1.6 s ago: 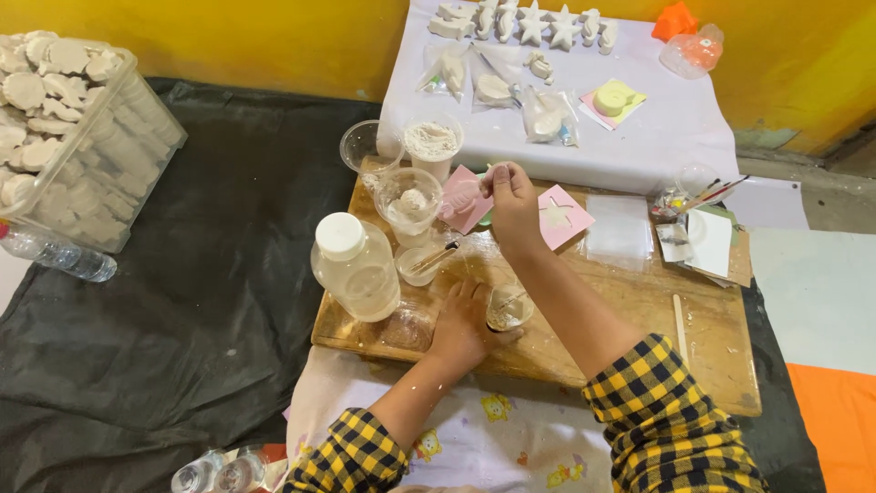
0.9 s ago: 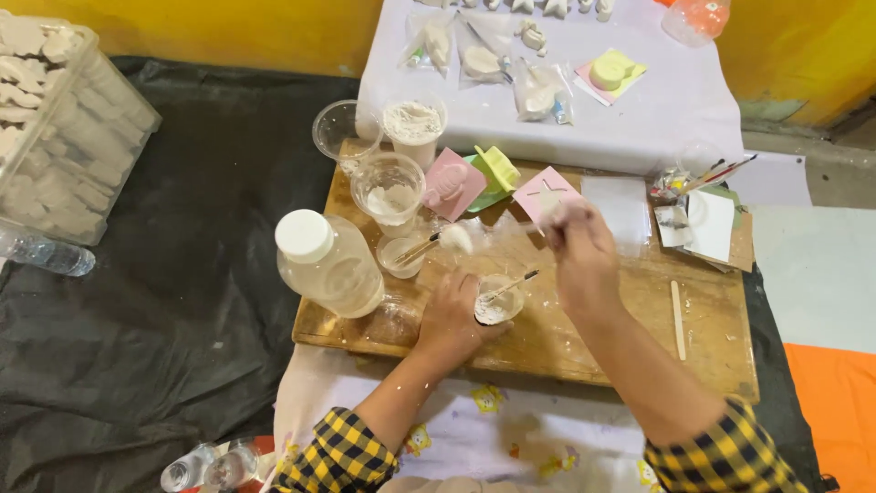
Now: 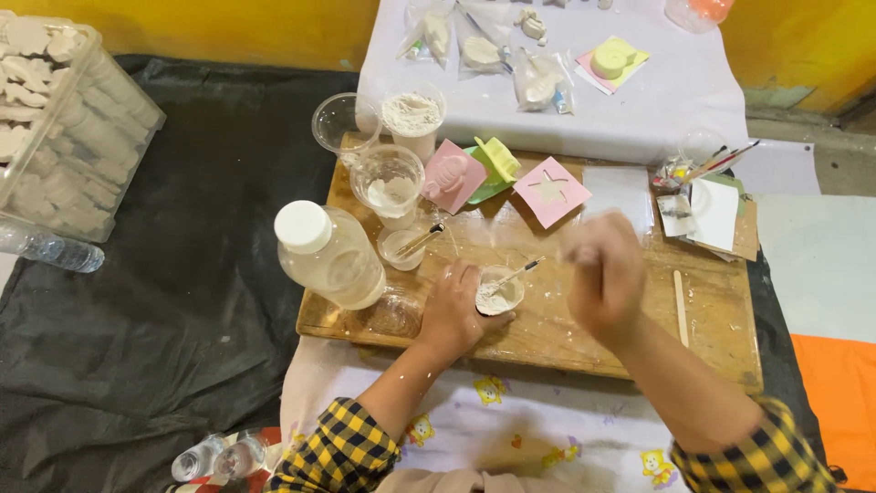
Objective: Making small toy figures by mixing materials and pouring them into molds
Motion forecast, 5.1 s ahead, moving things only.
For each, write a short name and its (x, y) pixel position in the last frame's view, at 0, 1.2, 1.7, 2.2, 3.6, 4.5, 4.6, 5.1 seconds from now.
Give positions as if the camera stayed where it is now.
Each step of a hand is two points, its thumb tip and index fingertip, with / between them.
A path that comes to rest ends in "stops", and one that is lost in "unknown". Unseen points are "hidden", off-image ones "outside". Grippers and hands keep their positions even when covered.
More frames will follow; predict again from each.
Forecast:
thin wooden paintbrush with black tip: (513, 275) (512, 274) (502, 273) (493, 273) (513, 298) (500, 269) (513, 280) (508, 274)
right hand: (581, 256)/(561, 266) (533, 261)/(536, 267) (521, 265)/(526, 273) (511, 268)/(514, 270) (537, 293)/(531, 305) (532, 266)/(532, 275) (540, 268)/(537, 280) (539, 259)/(531, 271)

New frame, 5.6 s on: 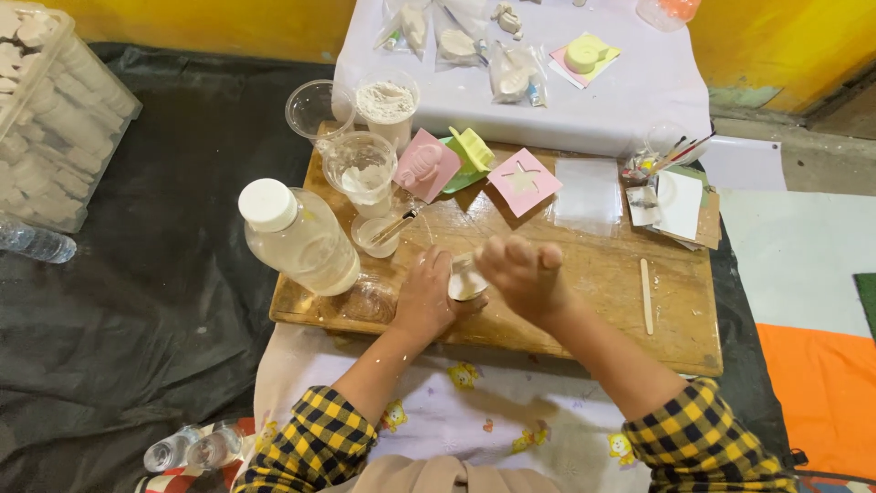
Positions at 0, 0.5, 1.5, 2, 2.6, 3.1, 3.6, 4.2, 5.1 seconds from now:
clear plastic spoon: hidden hidden hidden hidden (381, 172) (371, 165) (375, 164) (386, 158) (468, 191)
thin wooden paintbrush with black tip: (468, 259) (468, 263) (479, 285) (481, 283) (459, 263) stops
left hand: (460, 295)/(451, 275) (458, 290)/(452, 273) (481, 300)/(451, 274) stops
right hand: (506, 254)/(494, 266) (489, 257)/(489, 272) (500, 275)/(499, 284) (504, 275)/(498, 286) (392, 164)/(392, 130) (396, 136)/(387, 154) (397, 138)/(392, 159) (444, 127)/(424, 141) (539, 165)/(528, 180)

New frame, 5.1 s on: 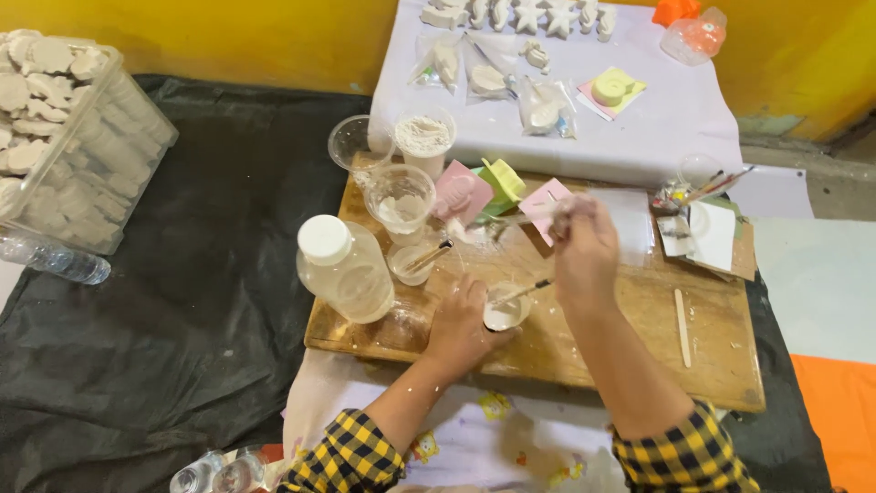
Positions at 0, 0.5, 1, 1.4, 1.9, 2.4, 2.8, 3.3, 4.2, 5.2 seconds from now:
clear plastic spoon: (509, 222) (545, 323) (420, 196) (420, 197) (437, 188) (444, 190) (546, 262) (538, 284) (511, 258) hidden
thin wooden paintbrush with black tip: (521, 292) (521, 292) (521, 292) (521, 292) (521, 292) (521, 292) (521, 292) (521, 292) (513, 299) (519, 315)
left hand: (518, 332)/(487, 300) (525, 334)/(490, 301) (518, 337)/(489, 302) (517, 335)/(487, 300) (517, 336)/(486, 299) (515, 336)/(487, 295) (524, 333)/(488, 298) (526, 336)/(489, 297) (524, 335)/(493, 301) (497, 322)/(493, 299)
right hand: (582, 197)/(571, 212) (572, 356)/(561, 353) (447, 175)/(440, 191) (451, 167)/(437, 188) (494, 161)/(475, 177) (506, 163)/(487, 176) (632, 243)/(611, 254) (578, 281)/(563, 288) (530, 292)/(528, 293) (531, 313)/(534, 315)

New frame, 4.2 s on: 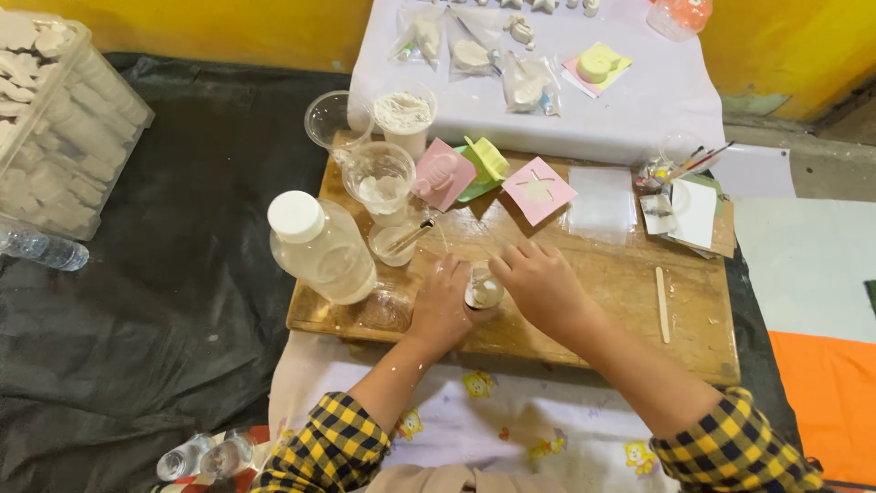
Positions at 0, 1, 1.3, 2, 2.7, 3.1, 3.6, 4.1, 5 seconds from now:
left hand: (502, 313)/(471, 280) (474, 301)/(471, 278) (495, 309)/(468, 280) (499, 311)/(468, 279) (497, 310)/(467, 280) (496, 308)/(467, 279) (496, 310)/(467, 278) (494, 306)/(468, 279) (502, 313)/(467, 281)
right hand: (508, 271)/(507, 272) (509, 291)/(512, 293) (516, 269)/(518, 280) (509, 294)/(505, 302) (508, 265)/(505, 272) (502, 279)/(498, 287) (502, 277)/(500, 284) (505, 270)/(506, 281) (509, 275)/(507, 289)

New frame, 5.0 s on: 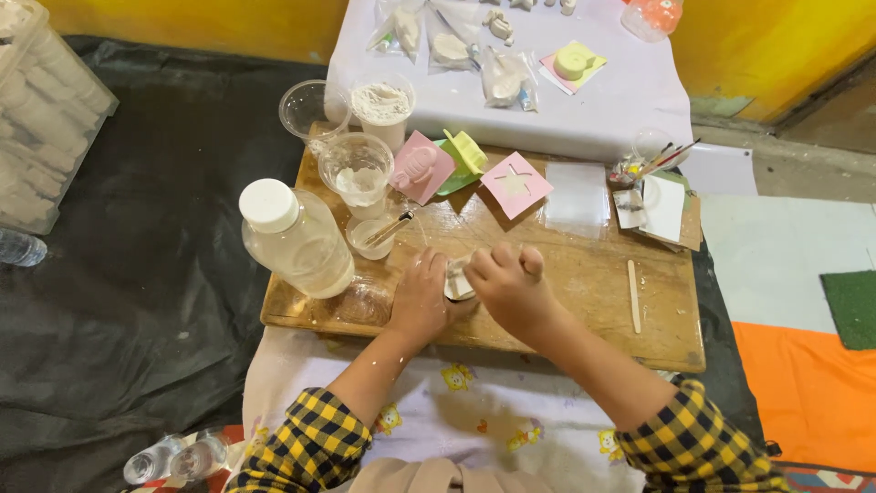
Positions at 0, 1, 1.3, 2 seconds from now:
right hand: (487, 266)/(484, 279) (486, 266)/(480, 276) (475, 280)/(473, 292) (498, 268)/(494, 280)

